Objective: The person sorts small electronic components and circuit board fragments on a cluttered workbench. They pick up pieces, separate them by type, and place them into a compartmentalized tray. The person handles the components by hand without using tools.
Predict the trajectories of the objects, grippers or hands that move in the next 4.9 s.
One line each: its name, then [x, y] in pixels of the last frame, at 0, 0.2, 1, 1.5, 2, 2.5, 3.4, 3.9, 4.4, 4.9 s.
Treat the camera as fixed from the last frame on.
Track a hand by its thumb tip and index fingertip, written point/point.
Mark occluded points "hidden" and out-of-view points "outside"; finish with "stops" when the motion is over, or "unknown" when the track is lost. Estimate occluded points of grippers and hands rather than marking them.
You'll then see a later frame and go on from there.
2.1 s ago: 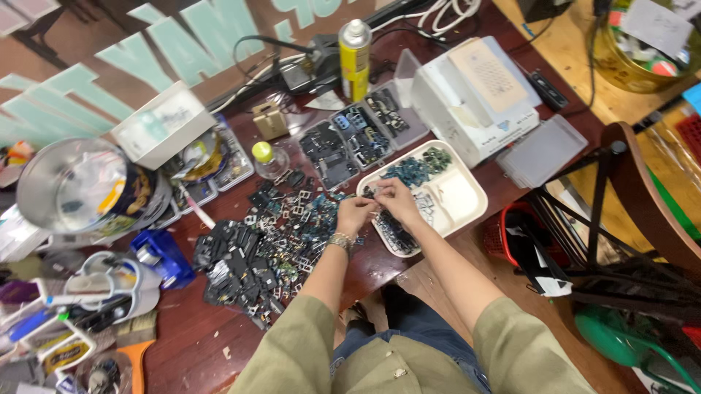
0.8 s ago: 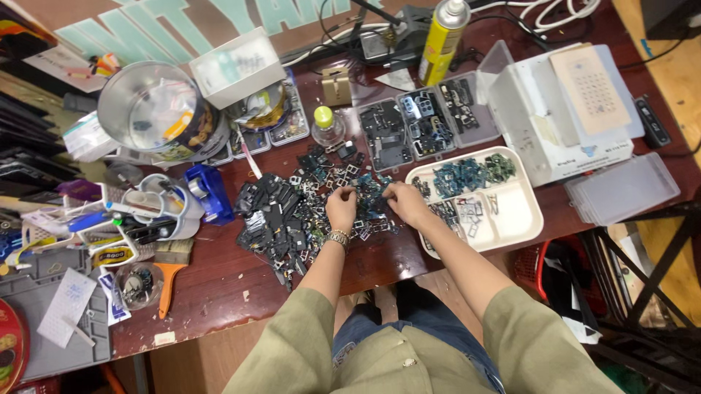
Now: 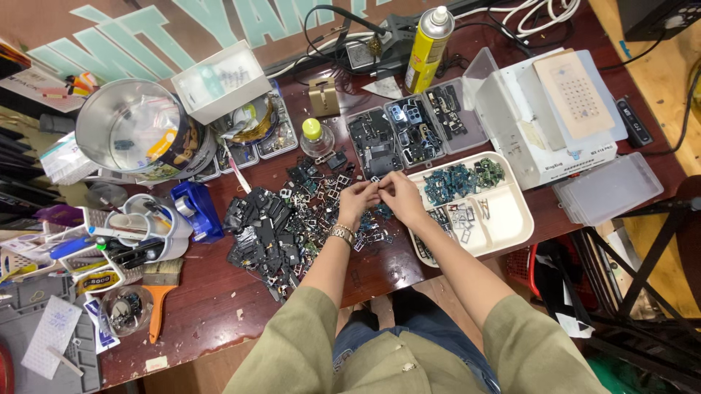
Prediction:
four-hole camera lens frame: [376, 182] [379, 177] [427, 142] [423, 129] stops
silver SIM card tray: hidden hidden hidden hidden hidden hidden [364, 185] [361, 180] [366, 177] [409, 204]
left hand: [374, 183]/[375, 184] [374, 183]/[374, 182] [415, 162]/[417, 151] [418, 172]/[421, 153] [337, 194]/[335, 190] [335, 198]/[329, 186] [342, 178]/[339, 171] [345, 179]/[340, 174] [362, 180]/[360, 179] [402, 205]/[405, 203]
right hand: [382, 193]/[384, 186] [394, 179]/[393, 173] [433, 145]/[434, 142] [432, 147]/[427, 135] [363, 184]/[361, 178] [362, 203]/[360, 196] [362, 191]/[366, 187] [360, 183]/[364, 181] [368, 181]/[370, 178] [417, 202]/[416, 201]

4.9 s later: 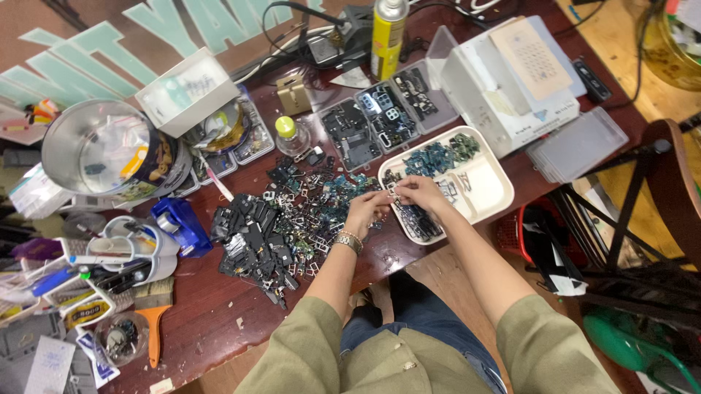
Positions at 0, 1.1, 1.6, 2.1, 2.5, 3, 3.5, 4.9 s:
small blue circuit board: hidden hidden hidden [352, 201] [360, 185] [424, 169] [432, 160] hidden
left hand: [384, 196]/[388, 194] [344, 205]/[342, 204] [343, 211]/[341, 204] [346, 202]/[341, 202] [359, 194]/[358, 191] [407, 181]/[402, 180] [418, 178]/[410, 174] [351, 191]/[343, 180]
right hand: [399, 191]/[398, 190] [367, 209]/[365, 202] [360, 217]/[363, 203] [362, 207]/[363, 203] [368, 190]/[367, 186] [427, 167]/[429, 165] [436, 170]/[435, 160] [365, 171]/[365, 165]

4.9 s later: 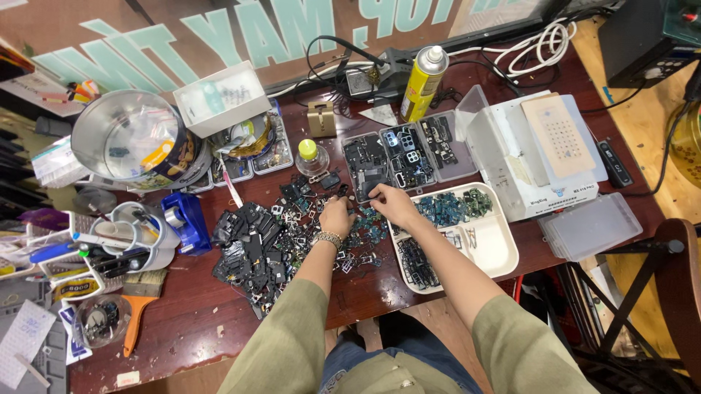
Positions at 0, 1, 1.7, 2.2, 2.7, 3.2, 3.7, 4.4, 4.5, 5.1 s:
teal circuit board fragments: hidden [349, 204] [357, 197] [362, 188] [379, 182] [405, 186] [430, 197] [439, 205] [439, 205] hidden
left hand: [354, 219]/[349, 207] [348, 212]/[344, 202] [350, 199]/[351, 194] [351, 189]/[354, 188] [374, 188]/[375, 185] [401, 196]/[400, 193] [423, 202]/[422, 199] [427, 202]/[428, 200] [420, 198]/[421, 196] [350, 201]/[353, 200]
right hand: [372, 204]/[374, 197] [358, 211]/[357, 205] [367, 197]/[365, 193] [371, 186]/[372, 183] [392, 178]/[393, 175] [409, 190]/[414, 186] [436, 202]/[434, 197] [452, 204]/[456, 197] [444, 207]/[449, 196] [372, 205]/[373, 197]

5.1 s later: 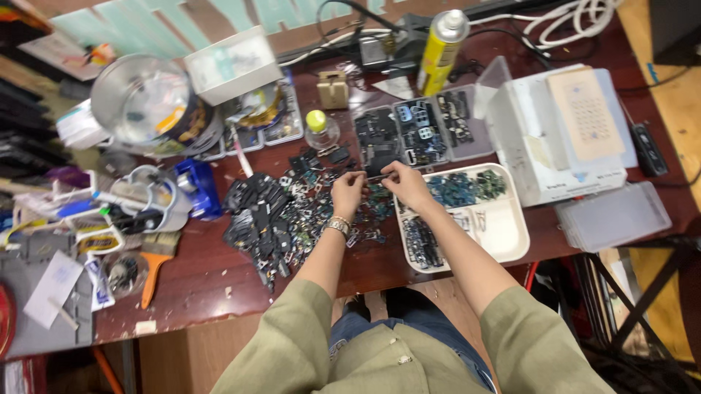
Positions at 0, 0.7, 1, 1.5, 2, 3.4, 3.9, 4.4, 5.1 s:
thin dark metal bracket: hidden hidden [317, 194] [325, 178] [350, 180] [460, 215] hidden hidden hidden
left hand: [362, 176]/[366, 176] [295, 204]/[296, 201] [307, 197]/[308, 194] [314, 180]/[317, 176] [344, 179]/[346, 172] [453, 213]/[453, 205] [400, 189]/[404, 186] [305, 214]/[309, 206] [321, 198]/[319, 196]
right hand: [384, 182]/[385, 173] [324, 203]/[324, 192] [325, 198]/[329, 194] [337, 176]/[335, 172] [356, 182]/[353, 174] [464, 226]/[468, 220] [410, 197]/[409, 192] [350, 208]/[349, 202] [337, 205]/[336, 200]

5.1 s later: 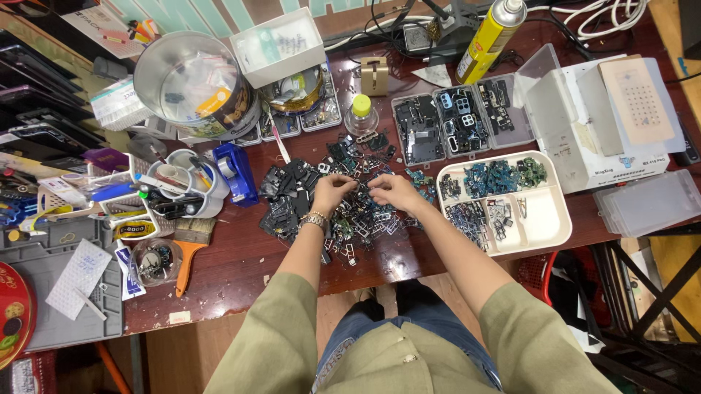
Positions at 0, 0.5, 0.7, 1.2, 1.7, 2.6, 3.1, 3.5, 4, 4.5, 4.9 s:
silver SIM card tray: [367, 189] [374, 174] [381, 173] [418, 182] [469, 204] hidden hidden hidden hidden hidden hidden
small dark circuit board piece: hidden hidden hidden hidden hidden hidden hidden hidden [371, 171] [391, 177] [442, 174]
left hand: [355, 184]/[352, 183] [358, 175]/[361, 173] [365, 174]/[367, 173] [415, 185]/[414, 182] [459, 208]/[458, 207] [371, 192]/[367, 191] [370, 205]/[370, 198] [369, 200]/[369, 196] [355, 186]/[356, 186] [371, 180]/[372, 180] [412, 175]/[413, 176]
right hand: [373, 191]/[370, 186] [380, 177]/[379, 175] [386, 176]/[385, 174] [423, 184]/[423, 183] [474, 209]/[478, 207] [397, 209]/[394, 202] [389, 213]/[392, 203] [395, 198]/[397, 192] [379, 187]/[373, 173] [400, 175]/[395, 170] [449, 177]/[449, 173]

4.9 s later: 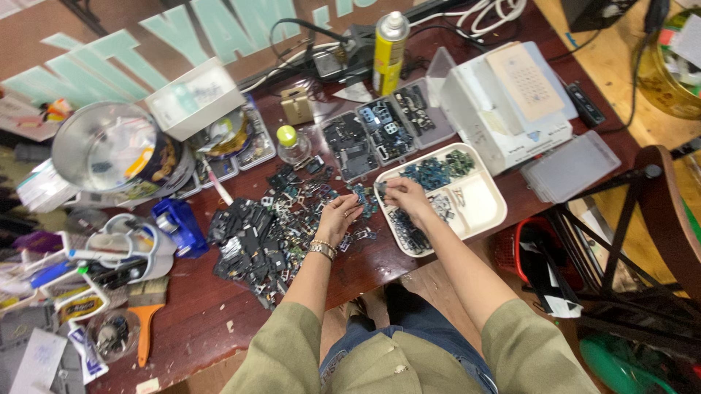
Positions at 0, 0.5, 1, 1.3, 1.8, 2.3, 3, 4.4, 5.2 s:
small dark circuit board piece: [382, 188] [412, 177] [405, 183] [410, 188] hidden hidden hidden hidden hidden
left hand: [353, 197]/[355, 197] [395, 183]/[397, 184] [401, 193]/[396, 179] [410, 193]/[404, 175] [395, 186]/[394, 183] [332, 208]/[329, 206] [265, 237]/[251, 228] [342, 190]/[340, 179] [256, 230]/[248, 228]
right hand: [389, 190]/[388, 186] [413, 180]/[416, 174] [411, 184]/[409, 181] [417, 193]/[413, 188] [419, 204]/[417, 202] [355, 206]/[354, 201] [303, 231]/[300, 224] [369, 168]/[363, 165] [299, 200]/[296, 196]

